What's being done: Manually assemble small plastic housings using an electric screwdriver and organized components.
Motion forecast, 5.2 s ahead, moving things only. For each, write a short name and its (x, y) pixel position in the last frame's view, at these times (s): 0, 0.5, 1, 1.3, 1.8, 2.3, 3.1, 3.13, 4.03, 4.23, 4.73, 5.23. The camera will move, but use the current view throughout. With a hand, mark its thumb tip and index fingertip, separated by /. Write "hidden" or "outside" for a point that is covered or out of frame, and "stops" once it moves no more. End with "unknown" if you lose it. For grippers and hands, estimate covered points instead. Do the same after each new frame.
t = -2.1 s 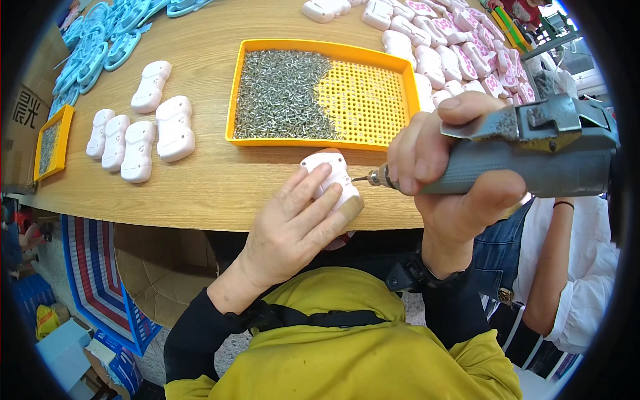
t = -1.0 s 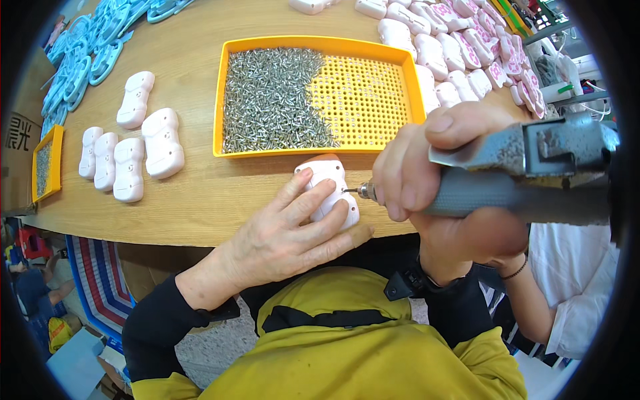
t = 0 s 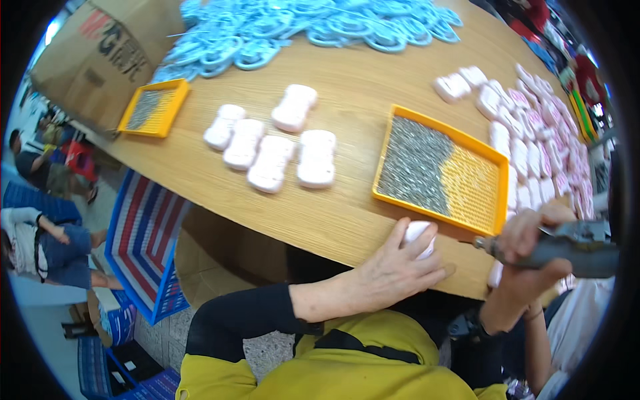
grey electric screwdriver: (555, 250) (568, 241) (584, 256) (594, 243) (591, 233) (579, 237) (576, 237) (577, 233) (571, 186) stops
pale pink plastic housing: (419, 240) (281, 129) hidden hidden hidden hidden (282, 95) stops
pale pink plastic housing: (451, 87) (451, 87) (451, 87) (451, 87) (451, 87) (399, 96) (412, 83) (408, 76) (401, 237) (401, 237) (406, 248) (398, 243)
left hand: (418, 281)/(442, 264) (313, 182)/(322, 146) (312, 116)/(327, 94) (417, 90)/(433, 58) (385, 80)/(401, 43) (388, 110)/(413, 85) (404, 106)/(429, 64) (401, 101)/(424, 54) (365, 83)/(368, 46) (348, 81)/(354, 39) (405, 251)/(417, 195) (397, 254)/(400, 212)
right hand: (564, 289)/(544, 209) (565, 266)/(542, 204) (575, 281)/(560, 226) (582, 271)/(570, 217) (588, 257)/(567, 202) (567, 248)/(548, 199) (560, 256)/(546, 198) (563, 253)/(550, 193) (537, 222)/(557, 198) (527, 260)/(547, 230) (408, 275)/(425, 243) (404, 272)/(413, 246)

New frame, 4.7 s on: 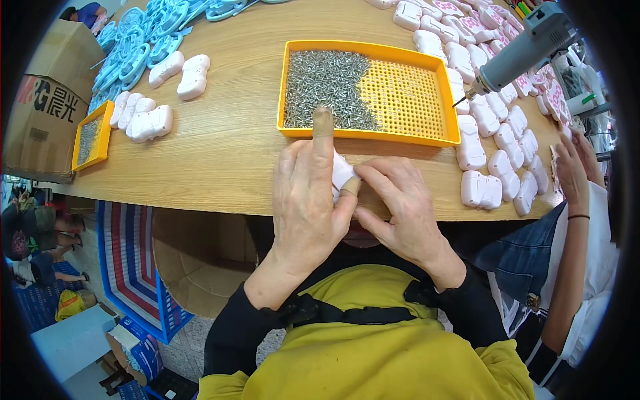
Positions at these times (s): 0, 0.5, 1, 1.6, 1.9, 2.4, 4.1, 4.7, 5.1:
grey electric screwdriver: (520, 55) (520, 55) (520, 55) (520, 55) (520, 55) (520, 55) (520, 55) (520, 55) (533, 62)
pale pink plastic housing: (338, 178) (334, 176) (325, 178) (330, 189) (338, 189) (346, 184) (344, 178) (344, 176) (376, 181)
left hand: (344, 183)/(321, 112) (338, 190)/(315, 138) (313, 182)/(287, 129) (313, 191)/(315, 142) (328, 205)/(327, 167) (338, 211)/(321, 162) (330, 198)/(308, 141) (330, 215)/(353, 204) (368, 225)/(370, 174)
right hand: (360, 210)/(364, 168) (355, 208)/(352, 175) (349, 203)/(349, 179) (347, 212)/(349, 181) (355, 214)/(357, 182) (367, 199)/(363, 166) (366, 186)/(368, 158) (420, 168)/(430, 140) (535, 63)/(529, 41)

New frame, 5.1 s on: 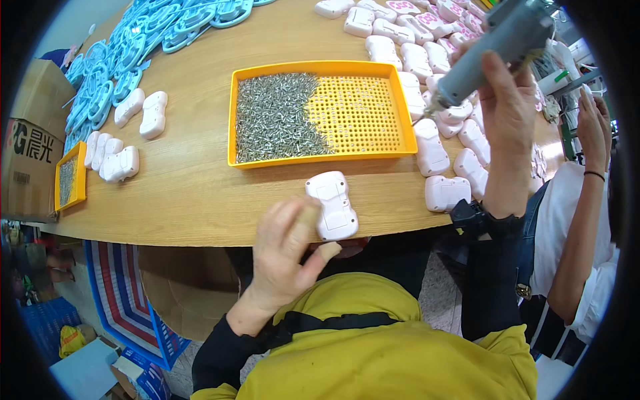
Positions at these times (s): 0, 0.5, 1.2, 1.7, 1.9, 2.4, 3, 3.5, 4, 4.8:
grey electric screwdriver: (488, 55) (499, 44) (509, 31) (491, 29) (497, 52) (491, 58) (477, 51) (512, 85) (505, 139) (548, 160)
pale pink plastic housing: (331, 205) (343, 199) (351, 199) (376, 193) (374, 194) (374, 191) (373, 190) (373, 190) (374, 192) (353, 194)
left hand: (331, 246)/(321, 202) (343, 239)/(358, 191) (352, 239)/(368, 193) (371, 238)/(395, 197) (370, 236)/(393, 195) (367, 232)/(392, 190) (366, 234)/(391, 194) (367, 230)/(384, 178) (371, 226)/(376, 162) (342, 228)/(336, 174)
right hand: (493, 54)/(485, 29) (555, 72)/(458, 11) (525, 68)/(469, 17) (455, 55)/(444, 28) (446, 50)/(431, 30) (455, 48)/(443, 40) (448, 45)/(435, 44) (547, 88)/(479, 40) (504, 150)/(444, 101) (570, 176)/(502, 97)

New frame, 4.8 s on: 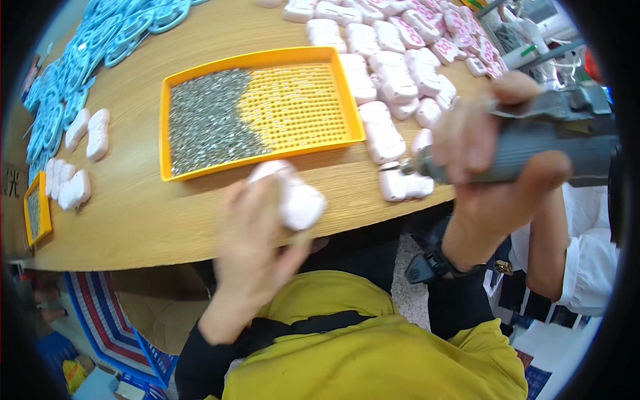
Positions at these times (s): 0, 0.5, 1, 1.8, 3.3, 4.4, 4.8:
grey electric screwdriver: (525, 140) (546, 160) (552, 163) (367, 16) (373, 90) (544, 98) (541, 113)
pale pink plastic housing: (288, 195) (172, 217) (70, 244) stops
pale pink plastic housing: (405, 182) (405, 182) (402, 175) (269, 198) (278, 204) (85, 209) (85, 209)
pale pink plastic housing: (381, 132) (381, 132) (381, 132) hidden hidden (385, 127) (383, 106)
pale pink plastic housing: (357, 78) (357, 78) (357, 78) (357, 78) (357, 78) (357, 78) (339, 45)
left hand: (284, 232)/(262, 178) (208, 242)/(209, 212) (415, 194)/(440, 164) (295, 240)/(266, 174) (295, 226)/(257, 154) (384, 173)/(411, 109) (386, 133)/(403, 77)
right hand: (553, 155)/(446, 59) (535, 161)/(506, 115) (551, 154)/(527, 113) (334, 5)/(299, 7) (296, 148)/(276, 84) (520, 74)/(492, 50) (517, 103)/(496, 77)

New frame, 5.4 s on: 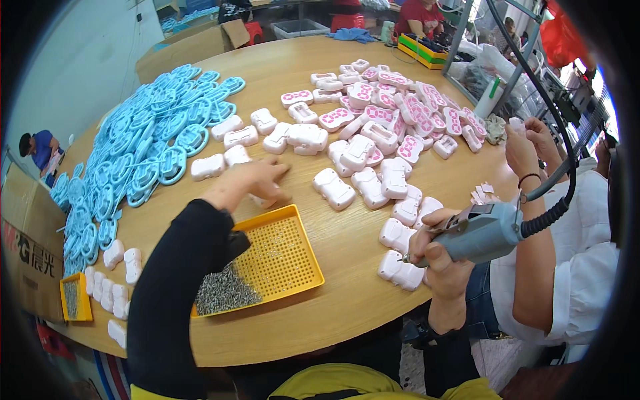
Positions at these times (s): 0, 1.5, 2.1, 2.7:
grey electric screwdriver: (472, 236) (402, 245) (316, 213) (317, 223)
pale pink plastic housing: (264, 196) hidden (270, 333) (268, 325)
left hand: (291, 199)/(289, 166) (245, 172)/(259, 142) (265, 359)/(289, 343) (251, 348)/(251, 326)
right hand: (426, 246)/(428, 216) (343, 275)/(344, 242) (278, 221)/(275, 195) (301, 219)/(286, 193)

